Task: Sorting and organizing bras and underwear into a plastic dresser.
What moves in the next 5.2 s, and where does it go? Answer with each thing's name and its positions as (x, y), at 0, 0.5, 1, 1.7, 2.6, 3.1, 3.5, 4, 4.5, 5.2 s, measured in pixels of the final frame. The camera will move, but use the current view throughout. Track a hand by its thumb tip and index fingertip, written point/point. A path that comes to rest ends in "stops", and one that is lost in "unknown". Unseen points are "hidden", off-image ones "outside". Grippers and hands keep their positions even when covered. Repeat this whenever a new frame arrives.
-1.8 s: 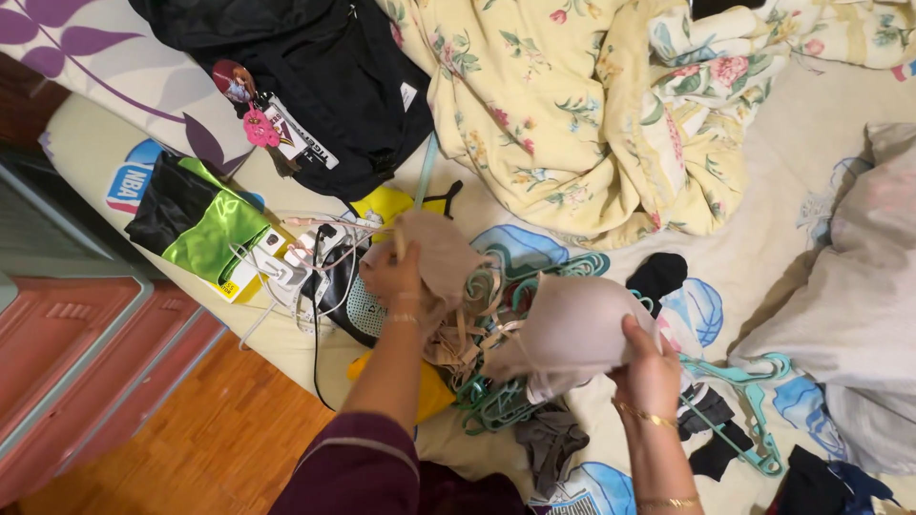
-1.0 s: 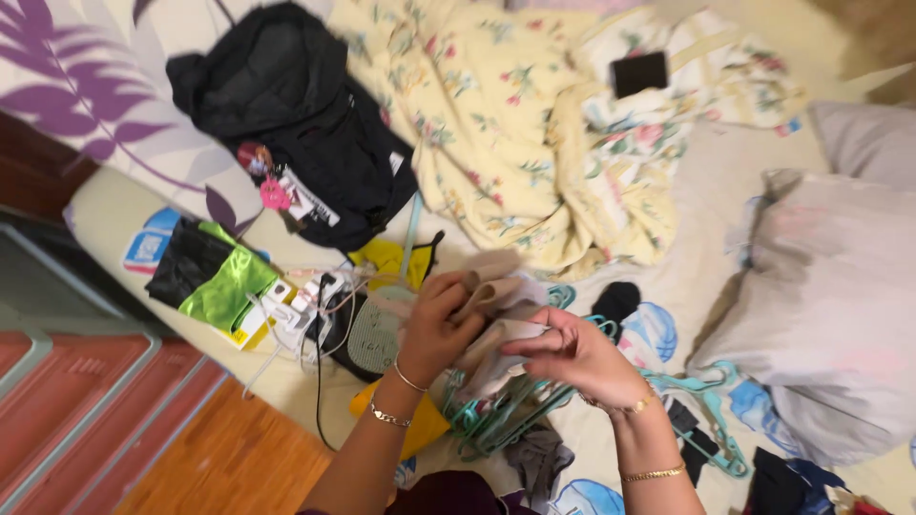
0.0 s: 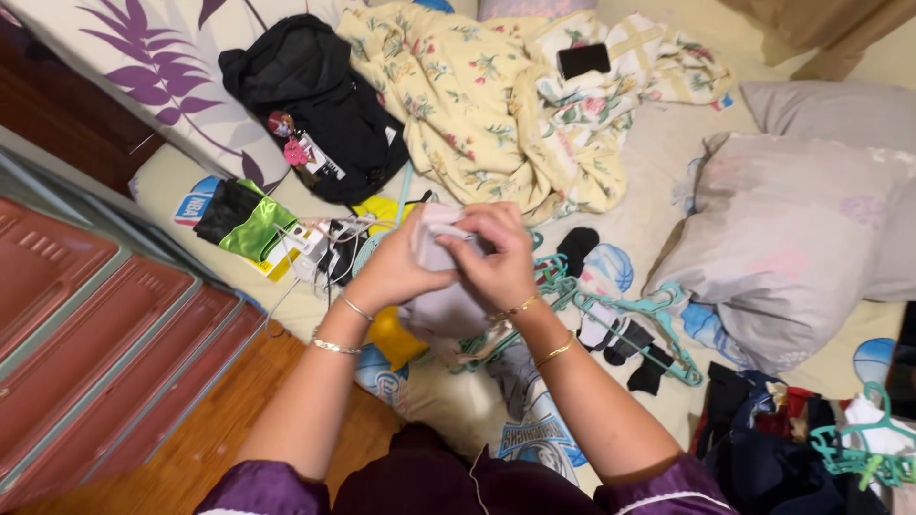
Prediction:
stack of beige bras: (447, 279) (333, 230) (357, 233) (352, 236) (327, 188) (372, 284) (382, 304) (276, 321) (300, 234) (337, 241)
pile of teal hangers: (522, 315) (482, 281) (488, 267) (488, 255) (445, 224) (445, 224) (445, 224) (449, 213) (450, 192) (503, 265)
left hand: (462, 278)/(446, 211) (326, 233)/(292, 209) (341, 238)/(326, 205) (339, 246)/(337, 212) (312, 213)/(261, 164) (352, 310)/(333, 256) (367, 341)/(353, 280) (304, 375)/(305, 311) (244, 313)/(254, 245) (291, 261)/(296, 215)
right hand: (444, 240)/(459, 230) (473, 303)/(482, 300) (434, 281)/(436, 255) (468, 256)/(470, 247) (445, 208)/(446, 183) (432, 293)/(421, 276) (432, 300)/(432, 293) (470, 228)/(467, 227) (460, 243)/(450, 240) (432, 315)/(444, 305)

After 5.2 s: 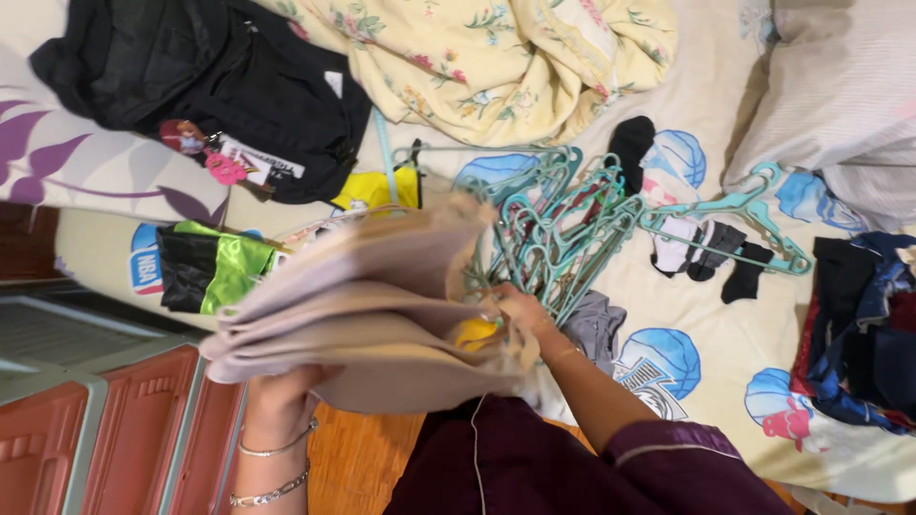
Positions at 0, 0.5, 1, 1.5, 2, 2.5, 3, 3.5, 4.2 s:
stack of beige bras: (372, 315) (394, 347) (311, 447) outside outside outside outside outside outside
pile of teal hangers: (555, 236) (527, 241) stops
left hand: (326, 370)/(307, 299) (360, 375)/(327, 312) outside/(215, 485) outside outside outside outside outside outside
right hand: (487, 314)/(494, 294) (503, 314)/(477, 214) (394, 454)/(362, 353) outside outside/(68, 509) (96, 475)/(120, 481) (146, 509)/(147, 484) outside outside

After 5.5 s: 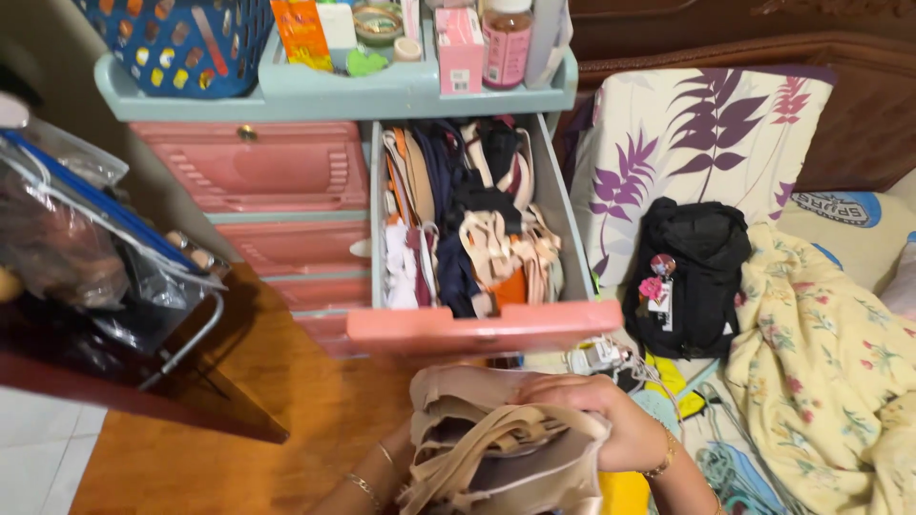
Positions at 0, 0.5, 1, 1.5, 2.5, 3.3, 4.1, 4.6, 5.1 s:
stack of beige bras: (501, 443) (576, 371) (564, 382) (557, 184) (524, 127) (427, 134) (420, 142) (409, 142) (412, 142)
pink plastic drawer: (479, 293) (442, 263) stops
left hand: (410, 458)/(425, 440) (416, 487)/(432, 464) (412, 312)/(430, 300) (424, 143)/(445, 146) (467, 157)/(422, 138) (426, 169)/(413, 147) (442, 154)/(407, 114) (425, 177)/(414, 142) (443, 130)/(428, 112)
right hand: (550, 454)/(524, 405) (628, 425)/(640, 380) (592, 452)/(638, 359) (670, 166)/(653, 144) (544, 148)/(550, 136) (446, 152)/(467, 131) (439, 153)/(467, 127) (436, 154)/(465, 122) (430, 167)/(451, 132)

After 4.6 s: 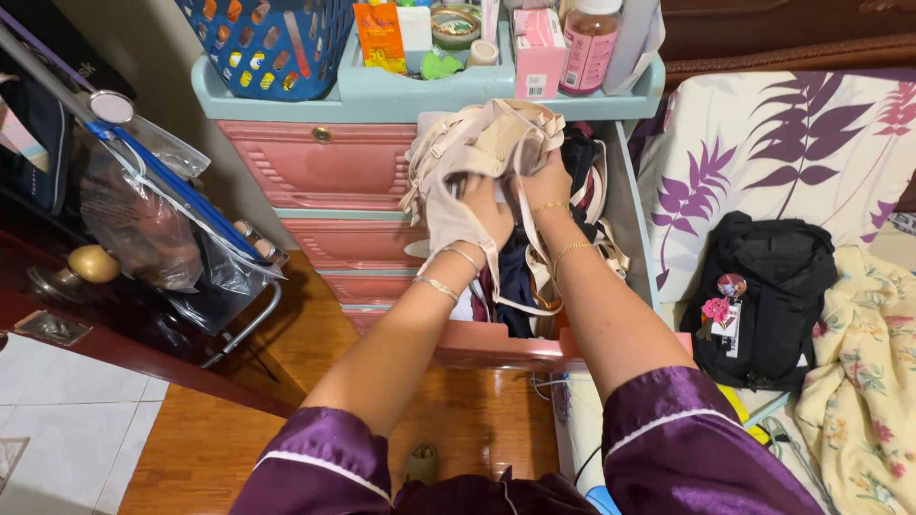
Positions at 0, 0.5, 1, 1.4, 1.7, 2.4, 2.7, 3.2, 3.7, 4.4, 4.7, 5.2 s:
stack of beige bras: (484, 160) (484, 157) (472, 164) (474, 173) (471, 158) (480, 163) (484, 174) (479, 170) (486, 173) (485, 180) (487, 175) (477, 174)
left hand: (501, 201)/(490, 161) (517, 145)/(501, 122) (527, 158)/(511, 132) (523, 174)/(512, 150) (525, 169)/(514, 149) (510, 190)/(494, 161) (504, 194)/(499, 175) (512, 197)/(503, 175) (511, 197)/(504, 179) (542, 227)/(544, 222) (501, 232)/(502, 215) (496, 225)/(497, 211)
right hand: (512, 173)/(547, 138) (505, 189)/(530, 149) (508, 199)/(506, 166) (516, 199)/(514, 187) (511, 197)/(514, 189) (504, 239)/(496, 223) (506, 250)/(501, 237) (492, 252)/(485, 240) (486, 222)/(488, 204) (507, 217)/(515, 206) (523, 231)/(528, 208) (531, 227)/(523, 221)

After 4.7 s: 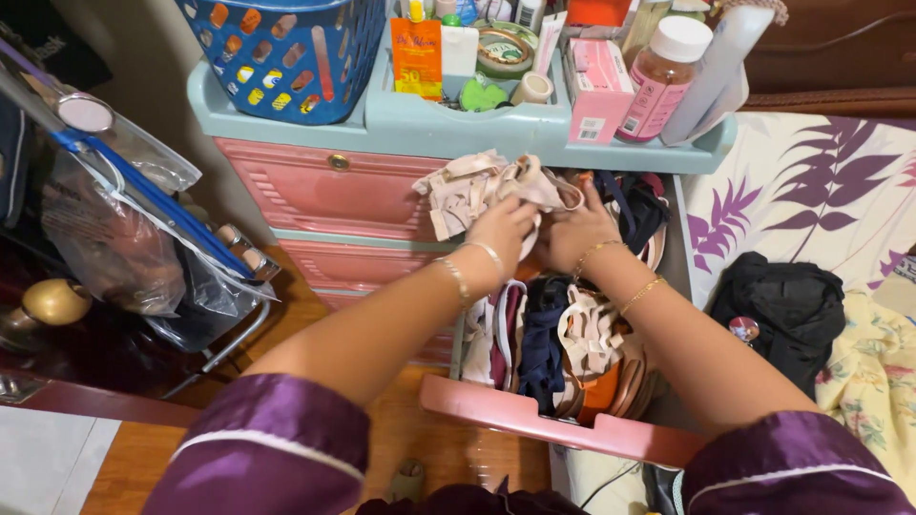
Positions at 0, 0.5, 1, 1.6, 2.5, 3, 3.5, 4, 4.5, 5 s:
stack of beige bras: (494, 193) (484, 192) (511, 213) (489, 196) (679, 179) (635, 127) (624, 131) (582, 148) (591, 141) (583, 170)
orange and cream bras: (530, 265) (530, 265) (530, 265) (530, 265) (530, 265) (520, 230) (527, 212) (502, 220) (479, 291) (488, 327)
left hand: (508, 256)/(508, 238) (502, 249)/(503, 233) (468, 207)/(465, 203) (464, 247)/(468, 229) (493, 252)/(498, 242) (600, 251)/(531, 209) (535, 191)/(525, 186) (532, 201)/(522, 198) (444, 213)/(441, 205) (439, 280)/(513, 270)
right hand: (532, 256)/(536, 230) (540, 253)/(531, 245) (515, 273)/(534, 256) (492, 211)/(548, 189) (780, 172)/(754, 152) (731, 124)/(697, 100) (721, 140)/(685, 117) (679, 148)/(665, 143) (681, 136)/(646, 103) (668, 145)/(642, 126)

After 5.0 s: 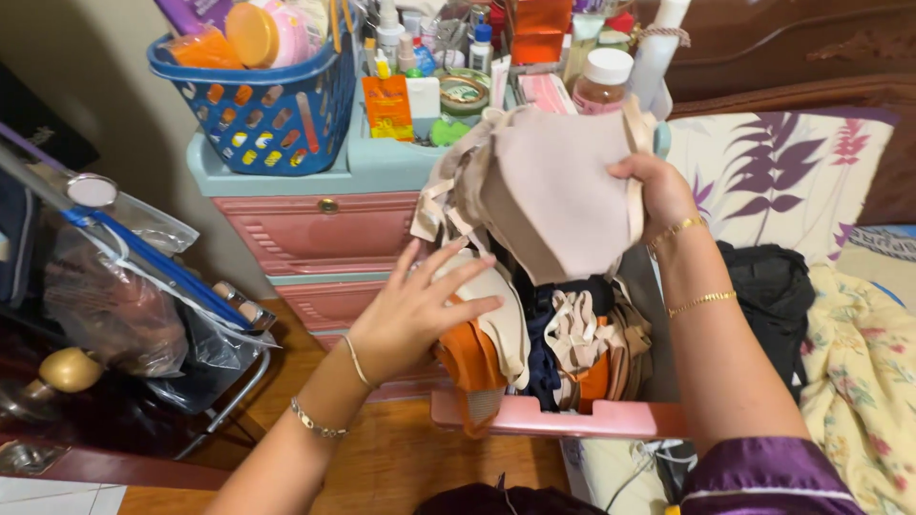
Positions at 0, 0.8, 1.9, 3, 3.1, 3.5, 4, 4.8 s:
stack of beige bras: (551, 193) (542, 222) (571, 251) (521, 185) (513, 203) (478, 249) (448, 256) (480, 251)
orange and cream bras: (479, 336) (503, 364) (500, 318) (567, 124) (548, 141) (497, 193) (480, 196) (486, 207)
left hand: (435, 305)/(498, 287) (493, 331)/(490, 299) (513, 296)/(539, 232) (493, 231)/(519, 225) (496, 206)/(522, 198) (497, 194)/(529, 182) (482, 229)/(516, 212) (537, 232)/(538, 212)
right hand: (619, 164)/(596, 150) (600, 196)/(593, 172) (563, 327)/(591, 224) (597, 177)/(581, 163) (584, 190)/(569, 176) (530, 219)/(527, 197) (501, 216)/(498, 196) (524, 218)/(545, 191)

